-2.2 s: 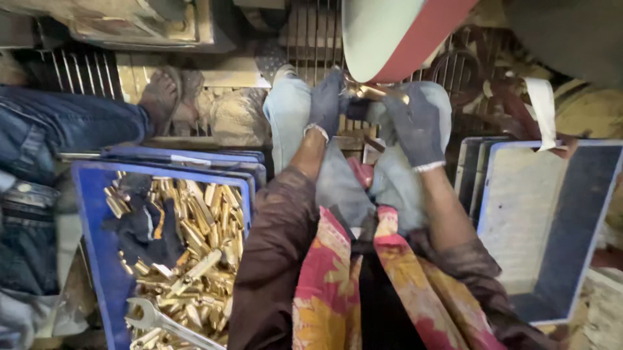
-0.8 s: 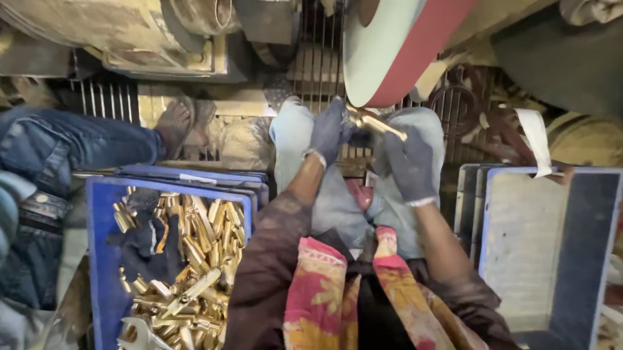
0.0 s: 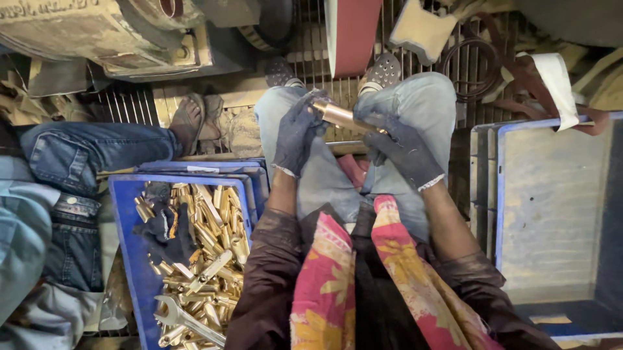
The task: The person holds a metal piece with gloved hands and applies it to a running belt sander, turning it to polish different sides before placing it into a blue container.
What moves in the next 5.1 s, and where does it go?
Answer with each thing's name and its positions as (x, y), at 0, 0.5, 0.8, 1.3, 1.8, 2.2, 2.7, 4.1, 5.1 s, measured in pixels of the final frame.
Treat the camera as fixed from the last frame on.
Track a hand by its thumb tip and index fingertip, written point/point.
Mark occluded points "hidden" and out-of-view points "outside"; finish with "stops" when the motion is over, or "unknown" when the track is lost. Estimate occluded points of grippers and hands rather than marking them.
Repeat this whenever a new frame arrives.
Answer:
shiny brass handle piece: (349, 118) (351, 120) (349, 120) (351, 122) (357, 115) (370, 85) (366, 88) (366, 109) (364, 111)
left hand: (313, 106)/(321, 93) (312, 105)/(321, 94) (316, 107)/(325, 98) (317, 106)/(326, 101) (322, 102)/(333, 90) (338, 75)/(347, 80) (330, 79)/(340, 86) (328, 117)/(330, 94) (328, 119)/(330, 94)
right hand: (371, 137)/(363, 121) (370, 136)/(370, 112) (376, 139)/(365, 124) (376, 140)/(368, 128) (373, 137)/(370, 126) (373, 92)/(371, 91) (373, 95)/(374, 100) (387, 123)/(390, 97) (387, 115)/(392, 100)

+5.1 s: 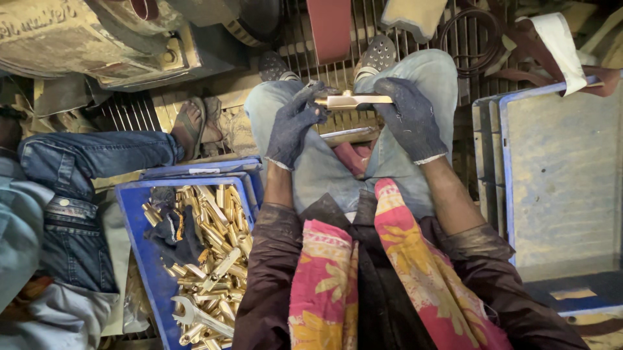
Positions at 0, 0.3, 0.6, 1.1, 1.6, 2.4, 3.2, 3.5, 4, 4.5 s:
left hand: (318, 112)/(319, 85) (318, 113)/(319, 86) (318, 109)/(319, 85) (315, 108)/(318, 84) (314, 105)/(317, 83) (314, 103)/(316, 83) (308, 96)/(316, 80) (313, 91)/(321, 78) (315, 94)/(320, 78) (317, 84)/(328, 71)
right hand: (377, 102)/(381, 85) (378, 103)/(381, 85) (377, 105)/(380, 87) (374, 108)/(378, 88) (373, 109)/(377, 89) (371, 110)/(375, 91) (365, 118)/(368, 99) (367, 117)/(368, 97) stops

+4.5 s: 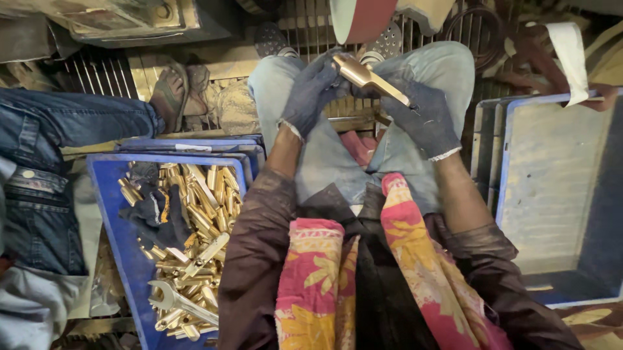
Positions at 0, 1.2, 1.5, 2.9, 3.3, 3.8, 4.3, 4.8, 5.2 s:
shiny brass handle piece: (370, 80) (374, 53) (363, 67) (344, 108) (348, 109) (403, 88) (571, 145) hidden hidden
left hand: (332, 63)/(342, 51) (332, 29)/(345, 40) (333, 50)/(343, 47) (318, 86)/(329, 70) (319, 87)/(330, 74) (333, 87)/(344, 76) (341, 99)/(344, 87) (207, 173)/(185, 162) (218, 185)/(203, 178)
right hand: (385, 104)/(387, 84) (360, 48)/(365, 52) (369, 44)/(370, 60) (356, 140)/(361, 116) (365, 144)/(352, 138) (399, 129)/(392, 132) (563, 148)/(578, 148) (472, 100)/(487, 93) (433, 81)/(446, 66)

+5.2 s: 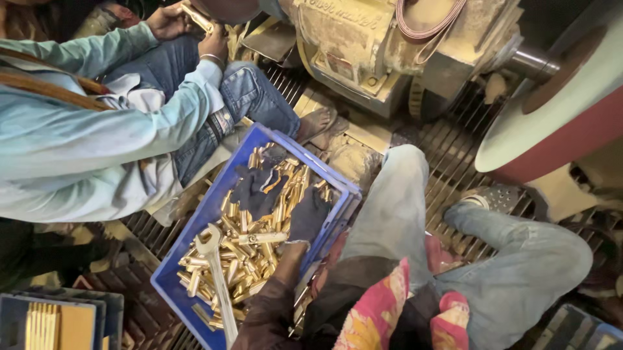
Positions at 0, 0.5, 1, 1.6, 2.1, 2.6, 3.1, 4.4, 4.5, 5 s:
shiny brass handle piece: hidden (316, 190) (413, 187) (462, 235) (474, 230) (481, 222) (503, 204) (504, 197) (503, 195) (506, 192)
left hand: (322, 202)/(315, 189) (325, 198)/(311, 185) (395, 176)/(386, 158) (443, 210)/(454, 198) (457, 194)/(470, 185) (463, 189)/(474, 187) (489, 205)/(486, 192) (482, 175)/(493, 180) stops
right hand: (549, 258)/(567, 255) (516, 243)/(533, 232) (457, 249)/(469, 233) (466, 264)/(484, 248) (476, 260)/(493, 244) (484, 250)/(492, 239) (507, 212)/(505, 214) (524, 195)/(512, 209) (524, 196)/(511, 211) (513, 203)/(509, 198)

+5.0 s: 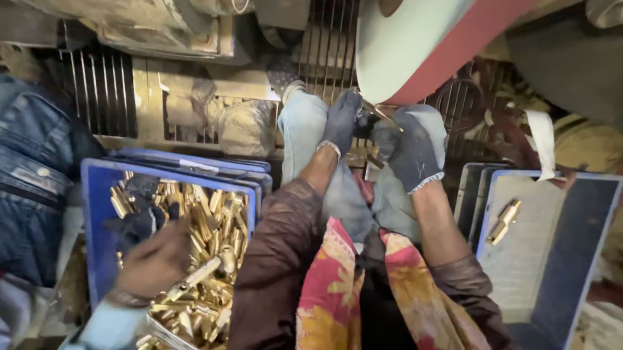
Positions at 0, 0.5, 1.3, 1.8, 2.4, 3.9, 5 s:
shiny brass handle piece: (381, 115) (381, 113) (383, 153) (385, 133) (384, 122) (386, 131) (381, 119)
left hand: (355, 97)/(365, 100) (357, 100)/(366, 105) (352, 123)/(361, 119) (353, 110)/(366, 110) (356, 105)/(366, 107) (353, 105)/(365, 111) (349, 101)/(363, 108)
right hand: (390, 130)/(385, 125) (391, 143)/(386, 138) (396, 185)/(410, 158) (394, 154)/(408, 132) (393, 144)/(401, 133) (394, 140)/(401, 134) (389, 136)/(396, 130)

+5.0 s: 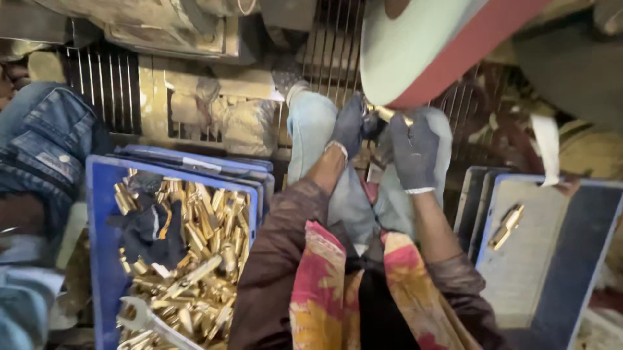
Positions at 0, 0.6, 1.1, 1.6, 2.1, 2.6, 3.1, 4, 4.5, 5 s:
shiny brass handle piece: (388, 115) (384, 152) (376, 161) (376, 159) (381, 161) (385, 160) (397, 161) (372, 174) (373, 165) (386, 154)
left hand: (356, 95)/(370, 102) (348, 138)/(355, 121) (341, 150)/(346, 131) (337, 146)/(344, 133) (341, 150)/(347, 140) (344, 162)/(348, 142) (354, 173)/(356, 149) (344, 154)/(345, 140) (345, 163)/(345, 136) (347, 160)/(349, 131)
right hand: (396, 131)/(403, 126) (405, 174)/(404, 154) (400, 184)/(397, 163) (403, 178)/(397, 161) (407, 176)/(405, 157) (410, 174)/(414, 150) (421, 178)/(427, 152) (396, 185)/(386, 173) (385, 182)/(389, 160) (398, 170)/(416, 144)

